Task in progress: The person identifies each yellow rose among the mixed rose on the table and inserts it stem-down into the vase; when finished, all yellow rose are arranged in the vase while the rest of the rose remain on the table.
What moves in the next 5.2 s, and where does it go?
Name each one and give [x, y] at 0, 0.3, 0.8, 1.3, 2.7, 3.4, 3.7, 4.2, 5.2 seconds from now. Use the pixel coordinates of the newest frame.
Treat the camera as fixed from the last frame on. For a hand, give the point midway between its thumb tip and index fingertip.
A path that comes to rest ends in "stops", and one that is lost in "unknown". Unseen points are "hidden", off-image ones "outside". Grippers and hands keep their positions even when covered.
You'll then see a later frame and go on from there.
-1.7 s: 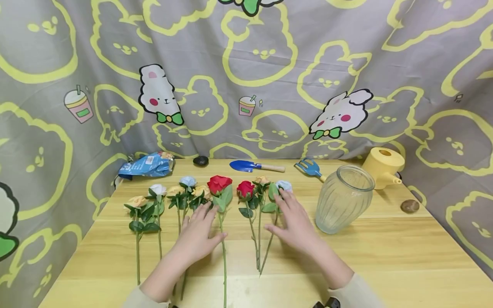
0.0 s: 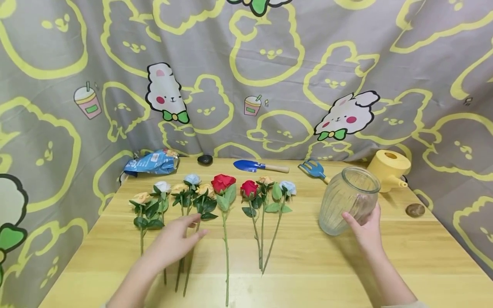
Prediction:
yellow rose with leafy stem: [142, 220] [142, 220] [145, 219] [144, 218] [211, 104] [314, 72] [333, 94] [344, 128] [378, 171]
left hand: [202, 222] [150, 219] [142, 239] [141, 236] [220, 124] [325, 87] [343, 108] [349, 143] [364, 183]

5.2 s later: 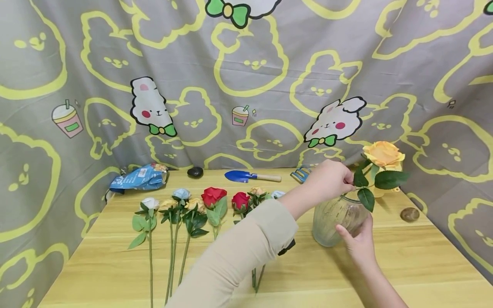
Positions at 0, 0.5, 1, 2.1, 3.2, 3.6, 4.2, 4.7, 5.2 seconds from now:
yellow rose with leafy stem: [367, 178] [366, 175] [355, 180] stops
yellow rose with bare stem: [171, 225] [171, 225] [171, 225] [171, 225] [166, 228] [165, 227] [157, 211] [174, 176] [226, 136]
left hand: [354, 190] [352, 188] [338, 176] [169, 222] [171, 232] [168, 229] [160, 212] [177, 174] [231, 132]

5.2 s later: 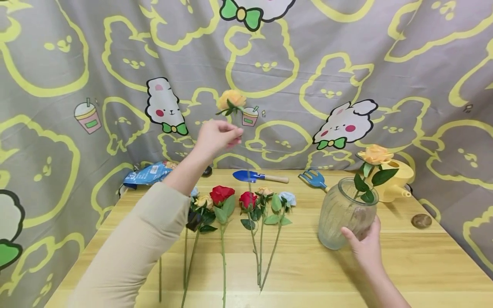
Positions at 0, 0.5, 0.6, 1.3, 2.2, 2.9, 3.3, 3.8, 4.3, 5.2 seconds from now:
yellow rose with bare stem: [237, 134] [280, 94] [292, 87] [343, 126] [345, 170] stops
yellow rose with leafy stem: [200, 221] [200, 221] [200, 221] [200, 221] [200, 221] [200, 221] [200, 221] [200, 221] [199, 222] [205, 197]
left hand: [241, 131] [284, 93] [296, 87] [350, 129] [353, 180] [343, 173] [279, 162] [196, 208] [197, 231] [202, 208]

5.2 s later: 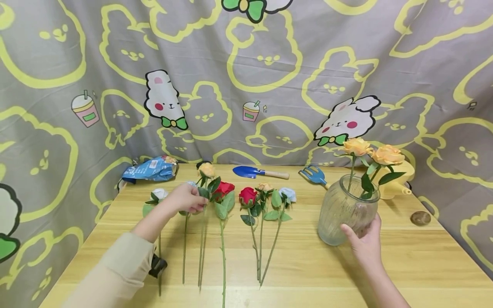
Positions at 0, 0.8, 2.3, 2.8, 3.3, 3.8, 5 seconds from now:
yellow rose with leafy stem: [206, 193] [263, 131] [343, 157] [348, 166] [350, 170] stops
left hand: [202, 204] [268, 137] [346, 165] [347, 176] [351, 180] [314, 176] [266, 220]

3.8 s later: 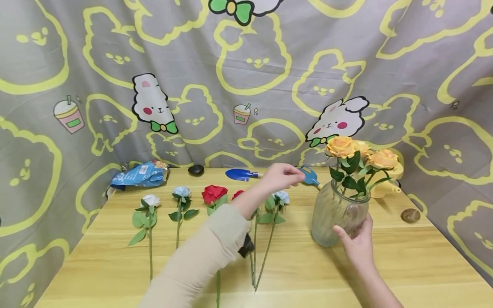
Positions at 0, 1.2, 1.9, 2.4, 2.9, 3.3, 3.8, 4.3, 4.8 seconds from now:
yellow rose with leafy stem: hidden [257, 213] [261, 196] [276, 149] [348, 90] [366, 114] [353, 162] [366, 179] hidden
left hand: [306, 178] [259, 224] [264, 208] [280, 165] [349, 118] [367, 133] [355, 179] [356, 189] unknown

